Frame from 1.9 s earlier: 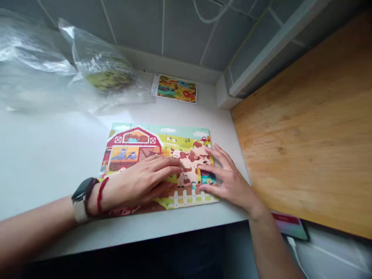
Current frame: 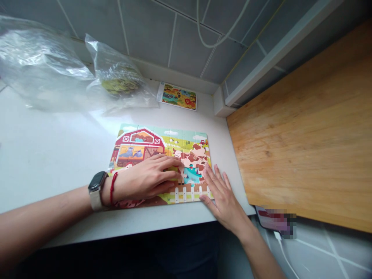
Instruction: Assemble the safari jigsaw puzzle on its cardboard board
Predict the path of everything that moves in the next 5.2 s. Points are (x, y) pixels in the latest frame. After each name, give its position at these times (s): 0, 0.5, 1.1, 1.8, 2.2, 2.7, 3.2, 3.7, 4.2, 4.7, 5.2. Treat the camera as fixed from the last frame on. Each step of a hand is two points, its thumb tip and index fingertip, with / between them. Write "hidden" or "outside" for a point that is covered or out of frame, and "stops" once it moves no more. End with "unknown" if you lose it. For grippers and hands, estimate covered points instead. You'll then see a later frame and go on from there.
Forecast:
cow-pattern puzzle piece: (198, 153) (198, 153) (199, 150) (191, 172) (190, 175) (195, 174) (190, 174) stops
left hand: (175, 185)/(182, 182) (174, 186)/(180, 183) (175, 186)/(176, 182) (174, 185)/(177, 181) (173, 190)/(185, 179) (172, 194)/(183, 185) (176, 194)/(186, 176) (176, 195)/(187, 173) (176, 186)/(175, 174) (167, 178)/(158, 177) (137, 120)/(148, 125)
right hand: (201, 195)/(204, 169) (201, 198)/(200, 171) (194, 159)/(197, 145) (196, 165)/(194, 161) (192, 171)/(193, 167) (196, 173)/(203, 146) (200, 169)/(201, 156) (204, 167)/(204, 155) stops

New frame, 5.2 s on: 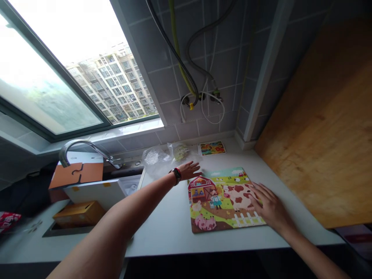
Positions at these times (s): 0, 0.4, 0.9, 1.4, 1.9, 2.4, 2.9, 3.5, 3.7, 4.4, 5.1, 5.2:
small clear plastic bag: (180, 152) (180, 152) (180, 153) (187, 156) (194, 157) (198, 161) (203, 162) (177, 142) (178, 141) (180, 154) stops
stack of safari puzzle pieces: (181, 153) (181, 153) (180, 153) (188, 155) (196, 160) (198, 163) (202, 163) (202, 158) (205, 156) (202, 162) stops
left hand: (194, 173)/(201, 174) (187, 163)/(191, 162) (182, 153)/(180, 148) (197, 153)/(196, 148) (181, 155)/(185, 144) (194, 165)/(194, 156) (195, 162)/(197, 160) (171, 148)/(168, 147) (174, 150)/(163, 141) (209, 168)/(200, 152) (207, 165)/(199, 153) (206, 163)/(198, 152)
right hand: (251, 196)/(247, 187) (255, 196)/(249, 187) (253, 200)/(244, 196) (203, 184)/(197, 181) (207, 161)/(201, 160) (198, 171)/(199, 154) (200, 164)/(201, 154) (201, 163)/(203, 154) (203, 158)/(205, 155) (203, 158)/(202, 155) (204, 156)/(201, 156) (205, 155)/(201, 157)

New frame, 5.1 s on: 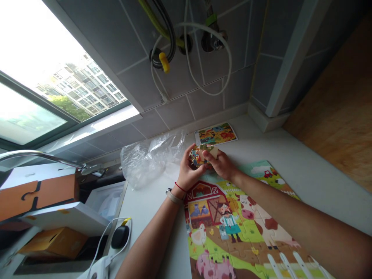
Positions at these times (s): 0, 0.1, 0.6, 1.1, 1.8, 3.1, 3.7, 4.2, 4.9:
stack of safari puzzle pieces: (201, 157) (201, 155) (198, 157) (195, 156) (197, 160) (196, 161) (196, 161) (198, 162) (200, 165)
pale green and blue puzzle piece: hidden hidden (207, 149) (207, 147) (212, 211) stops
orange patterned puzzle piece: hidden hidden hidden (190, 155) (184, 163) (193, 222) stops
pink and blue puzzle piece: hidden hidden hidden hidden hidden (193, 159) (233, 193) stops
blue and cream puzzle piece: hidden hidden hidden hidden hidden hidden (196, 155) (201, 156) (234, 209)
left hand: (208, 164)/(196, 145) (206, 163)/(194, 145) (206, 161)/(195, 146) (202, 158)/(198, 153) (206, 165)/(201, 154) (206, 165)/(203, 155) (204, 163)/(202, 155) (210, 170)/(204, 154) (212, 171)/(204, 156)
right hand: (203, 151)/(198, 151) (203, 150)/(199, 152) (200, 152)/(199, 153) (204, 142)/(210, 141) (199, 155)/(202, 146) (201, 158)/(201, 150) (225, 175)/(225, 169) (202, 153)/(205, 151) (198, 158)/(201, 156)

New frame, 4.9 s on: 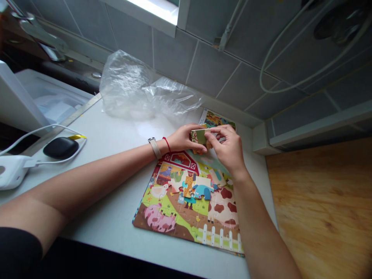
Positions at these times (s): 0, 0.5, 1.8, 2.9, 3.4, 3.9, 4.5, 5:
cream puzzle piece with green bush: (200, 136) (201, 185) stops
green corner puzzle piece: hidden hidden (207, 136) (188, 196) stops
brown and yellow puzzle piece: hidden hidden hidden hidden (217, 130) (223, 129) (189, 187) (189, 187)
orange and yellow puzzle section: hidden hidden hidden hidden hidden hidden (203, 134) (211, 134)
left hand: (207, 152)/(206, 135) (206, 148)/(206, 132) (205, 148)/(207, 132) (207, 153)/(208, 135) (206, 147)/(207, 133) (207, 148)/(208, 133) (208, 144)/(203, 138) (205, 153)/(206, 136)
right hand: (206, 133)/(207, 132) (210, 143)/(212, 144) (220, 124)/(219, 132) (205, 140)/(208, 135) (216, 130)/(222, 129) (220, 126)/(224, 129) (207, 137)/(213, 138) (216, 130)/(220, 131)

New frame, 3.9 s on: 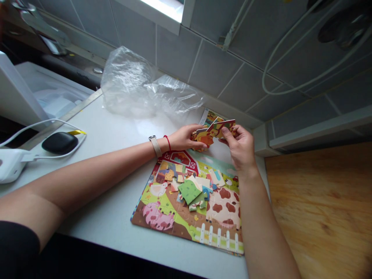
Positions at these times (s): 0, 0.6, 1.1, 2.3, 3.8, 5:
brown and yellow puzzle piece: (224, 129) (188, 186) (188, 186) hidden hidden hidden
orange and yellow puzzle section: hidden (204, 134) (212, 134) (187, 173) (186, 165) hidden
left hand: (207, 148)/(209, 133) (209, 144)/(204, 138) (205, 152)/(207, 136) (206, 145)/(206, 135) (205, 146)/(206, 134) (204, 139)/(206, 133)
right hand: (221, 126)/(225, 130) (208, 136)/(213, 138) (217, 130)/(221, 131) (187, 173)/(189, 165) (213, 134)/(216, 136) (195, 157)/(194, 152)

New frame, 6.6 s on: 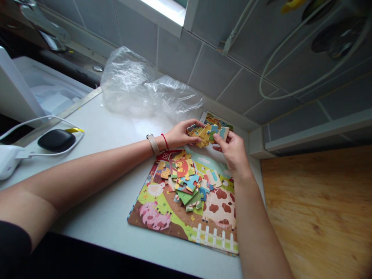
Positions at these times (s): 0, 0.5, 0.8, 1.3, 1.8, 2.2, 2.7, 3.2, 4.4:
stack of safari puzzle pieces: (198, 135) (200, 134) (200, 136) (200, 138) (199, 133) (198, 131) (194, 127) (192, 130) (186, 133)
yellow, green and blue puzzle section: (213, 134) (184, 173) (164, 182) stops
yellow puzzle piece: hidden (204, 133) (207, 132) (216, 131) hidden hidden hidden hidden hidden
multicolored safari puzzle section: hidden hidden hidden hidden hidden (205, 137) (207, 139) (213, 142) (219, 141)
left hand: (203, 141)/(204, 129) (203, 137)/(204, 122) (205, 137)/(202, 128) (203, 146)/(207, 130) (202, 139)/(200, 128) (200, 140)/(202, 124) (199, 133)/(201, 117) (202, 132)/(197, 123) (185, 121)/(188, 118)
right hand: (212, 132)/(214, 133) (184, 171)/(181, 158) (205, 142)/(210, 148) (216, 131)/(221, 134) (206, 138)/(214, 138) (208, 134)/(211, 133) (209, 135)/(211, 132) (215, 139)/(218, 137) (231, 134)/(231, 133)

